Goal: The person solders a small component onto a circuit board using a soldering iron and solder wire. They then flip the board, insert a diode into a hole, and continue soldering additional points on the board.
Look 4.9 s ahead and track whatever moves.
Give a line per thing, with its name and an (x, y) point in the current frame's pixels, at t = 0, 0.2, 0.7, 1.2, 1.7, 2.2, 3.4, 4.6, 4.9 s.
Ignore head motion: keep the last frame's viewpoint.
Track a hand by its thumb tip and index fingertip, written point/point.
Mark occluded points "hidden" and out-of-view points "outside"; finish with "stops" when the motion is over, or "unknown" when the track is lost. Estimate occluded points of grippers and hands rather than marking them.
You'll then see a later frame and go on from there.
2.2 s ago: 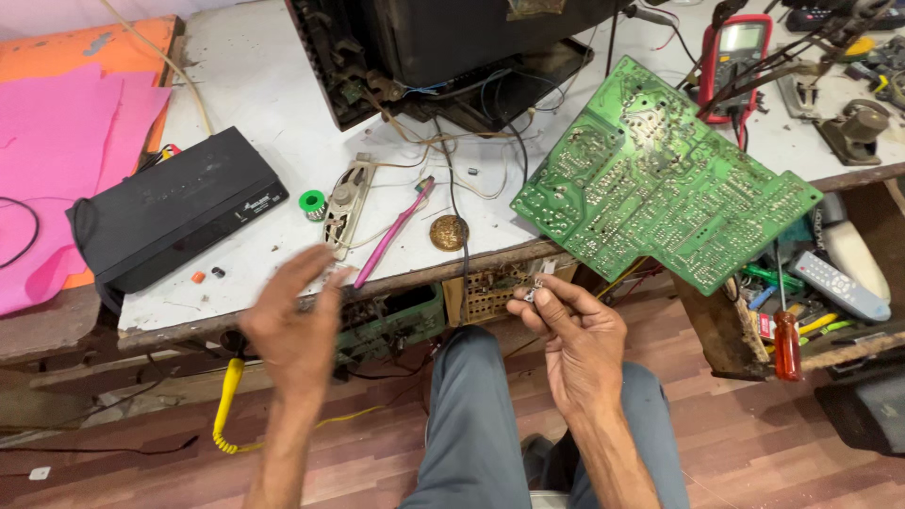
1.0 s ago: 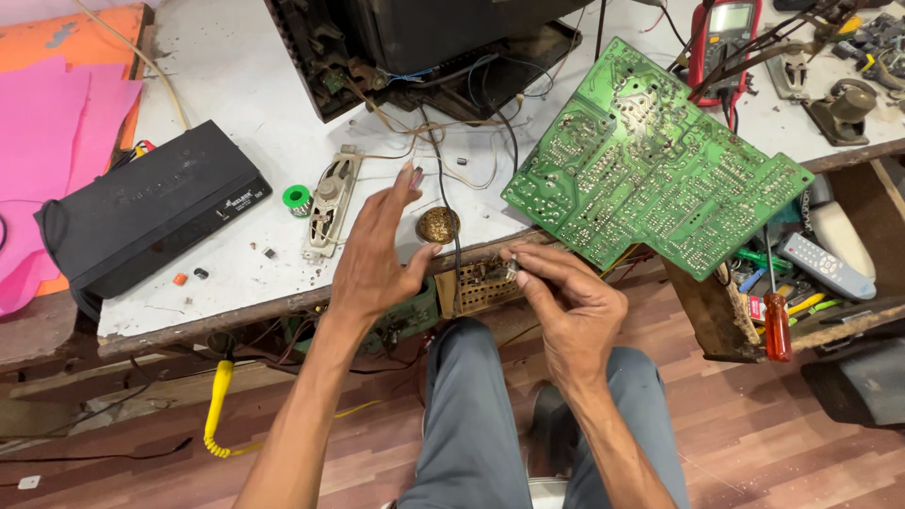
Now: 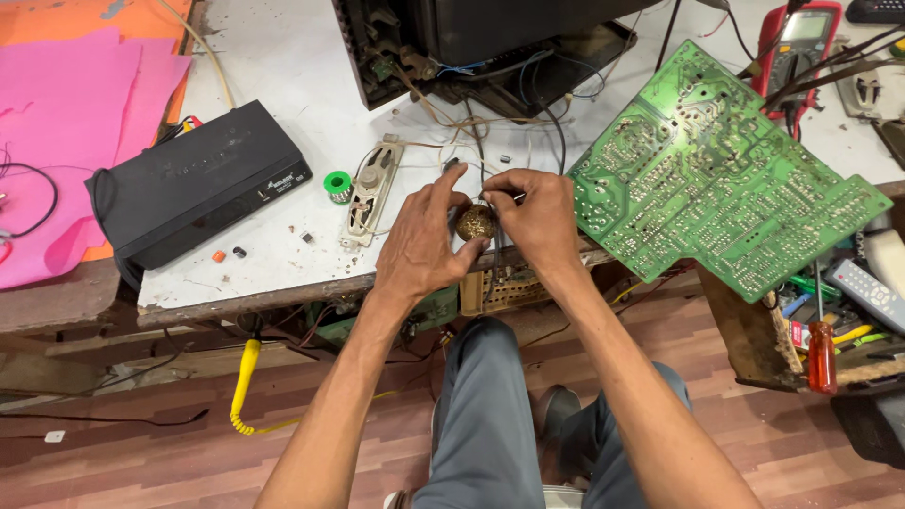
yellow soldering iron: (250, 355) (250, 355) (250, 355) (250, 355) (250, 355) (250, 355) (510, 369) (530, 351) (527, 351)
small metal-and-black component: (482, 198) (480, 200) (470, 204) (475, 202) (450, 220) (398, 269) (339, 293) (446, 252) (447, 251)
left hand: (479, 248)/(458, 163) (476, 244)/(452, 162) (475, 245)/(447, 157) (475, 247)/(448, 163) (449, 235)/(453, 210) (396, 280)/(392, 253) (341, 304)/(328, 272) (448, 257)/(446, 240) (449, 259)/(447, 241)
right hand: (490, 189)/(485, 180) (488, 193)/(484, 182) (483, 199)/(476, 190) (483, 192)/(479, 182) (459, 212)/(459, 192) (386, 347)/(379, 336) (552, 401)/(558, 376) (556, 373)/(557, 358) (552, 373)/(550, 356)

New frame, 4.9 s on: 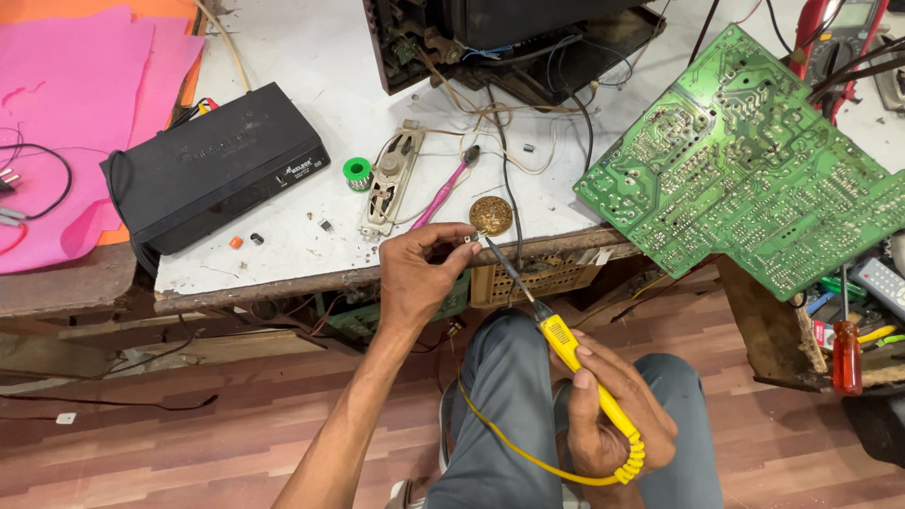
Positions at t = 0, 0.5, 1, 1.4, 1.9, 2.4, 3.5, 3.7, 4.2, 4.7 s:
yellow soldering iron: (561, 341) (557, 340) (558, 339) (554, 336) (552, 336) (552, 335) (558, 336) (553, 334) (545, 333) (543, 333)
right hand: (586, 363)/(584, 346) (583, 365)/(581, 347) (583, 365)/(581, 345) (578, 363)/(576, 346) (577, 363)/(575, 345) (574, 361)/(573, 344) (583, 360)/(581, 343) (574, 360)/(574, 341) (562, 357)/(566, 343) (560, 357)/(563, 343)

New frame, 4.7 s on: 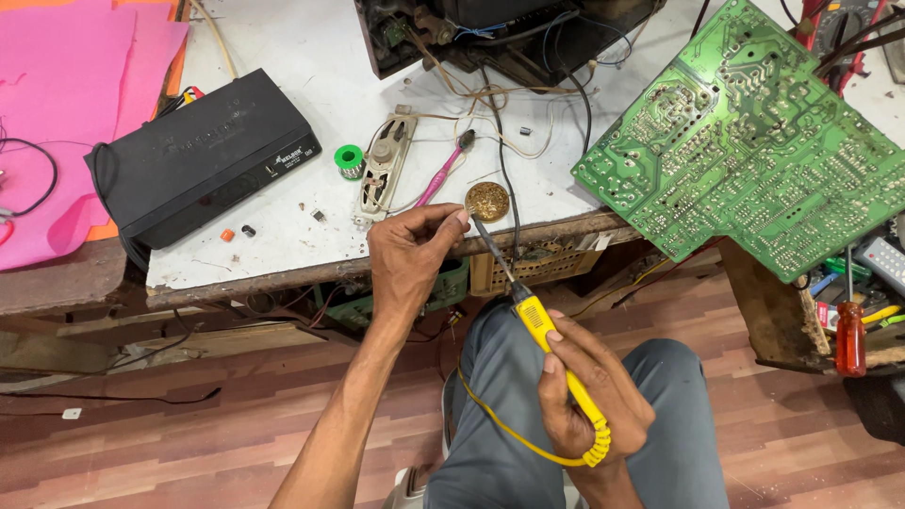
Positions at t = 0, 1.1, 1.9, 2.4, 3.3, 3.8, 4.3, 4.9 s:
yellow soldering iron: (537, 321) (539, 319) (547, 316) (542, 320) (437, 366) (283, 394) (283, 324) (283, 324)
small metal-and-black component: (467, 212) (468, 213) (467, 213) (466, 213) (308, 166) (296, 229) (471, 265) (718, 285)
left hand: (464, 219)/(463, 208) (463, 218)/(463, 210) (461, 220)/(461, 207) (460, 221)/(460, 206) (296, 177)/(286, 159) (291, 257)/(283, 235) (459, 281)/(457, 258) (704, 299)/(712, 276)
right hand: (555, 345)/(559, 331) (554, 346)/(558, 331) (563, 344)/(567, 326) (558, 347)/(562, 332) (451, 395)/(455, 374) (246, 369)/(226, 334) (333, 379)/(324, 354) (724, 305)/(736, 286)

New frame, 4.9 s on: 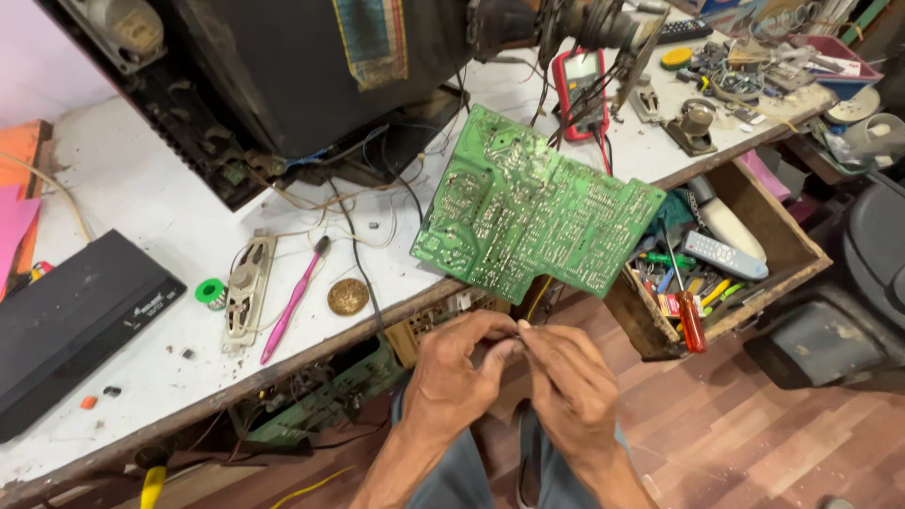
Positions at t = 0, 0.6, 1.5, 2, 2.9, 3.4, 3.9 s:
green and tan circuit board: (533, 215) (533, 224) (483, 249) (465, 270) stops
small metal-and-black component: (518, 331) hidden hidden hidden (592, 285) (576, 237) (563, 197)
left hand: (510, 346)/(511, 324) (457, 149)/(465, 126) (374, 156)/(426, 151) (392, 184)/(414, 186) (467, 239)/(450, 235) stops
right hand: (531, 345)/(527, 329) (641, 253)/(651, 236) (515, 367)/(514, 333) (443, 385)/(437, 346) (570, 295)/(560, 272) (581, 242)/(563, 222) (559, 201)/(560, 194)

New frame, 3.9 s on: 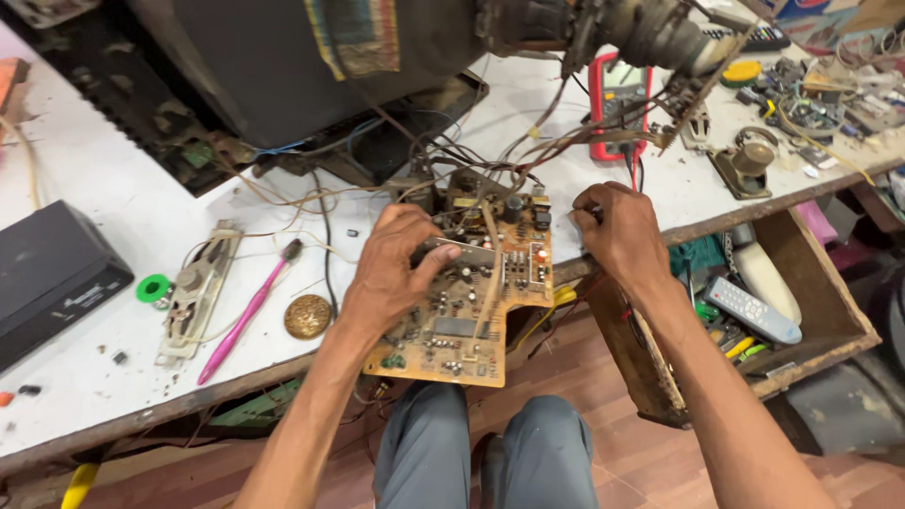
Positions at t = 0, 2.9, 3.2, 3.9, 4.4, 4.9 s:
small metal-and-black component: (584, 209) (572, 193) stops
small orange component: (4, 399) hidden (361, 369) (542, 356) (540, 364) (537, 371)
right hand: (578, 215)/(582, 205) (592, 193)/(584, 186) (629, 216)/(625, 206) (548, 370)/(550, 344) (541, 378)/(547, 354) (533, 384)/(539, 357)

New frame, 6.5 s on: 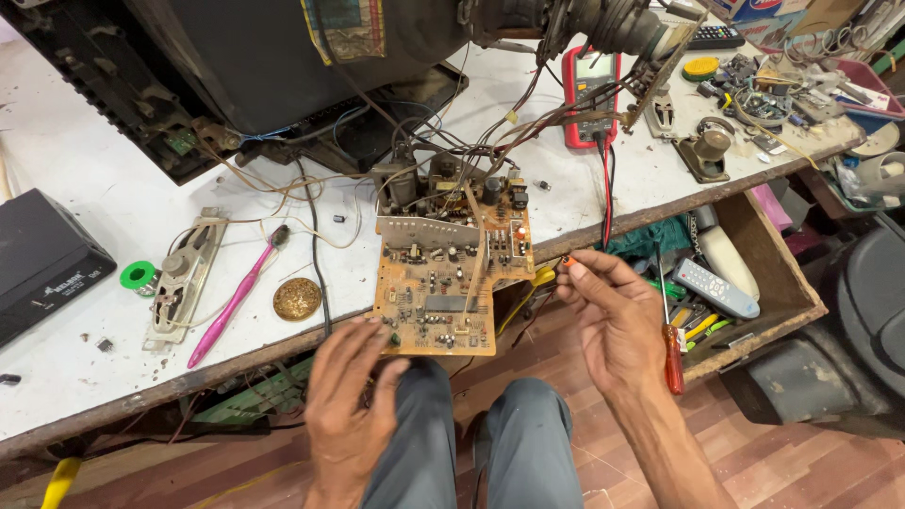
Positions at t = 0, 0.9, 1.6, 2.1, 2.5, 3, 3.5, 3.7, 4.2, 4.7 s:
green and tan circuit board: (445, 264) (452, 260) (456, 266) (450, 265) (455, 251) (471, 195) (552, 208) (551, 202) (548, 203) (539, 201)
left hand: (400, 363)/(390, 332) (333, 395)/(338, 373) (330, 404)/(342, 388) (340, 401)/(351, 383) (347, 393)/(359, 375) (386, 319)/(370, 275) (394, 340)/(361, 282) (394, 360)/(374, 306) (411, 386)/(405, 338) (421, 394)/(412, 348)
right hand: (581, 271)/(577, 255) (394, 356)/(417, 319) (394, 357)/(421, 330) (390, 354)/(413, 327) (392, 341)/(427, 309) (578, 218)/(601, 262) (697, 217)/(649, 240) (696, 209)/(653, 214) (686, 211)/(652, 210) (673, 224)/(653, 257)

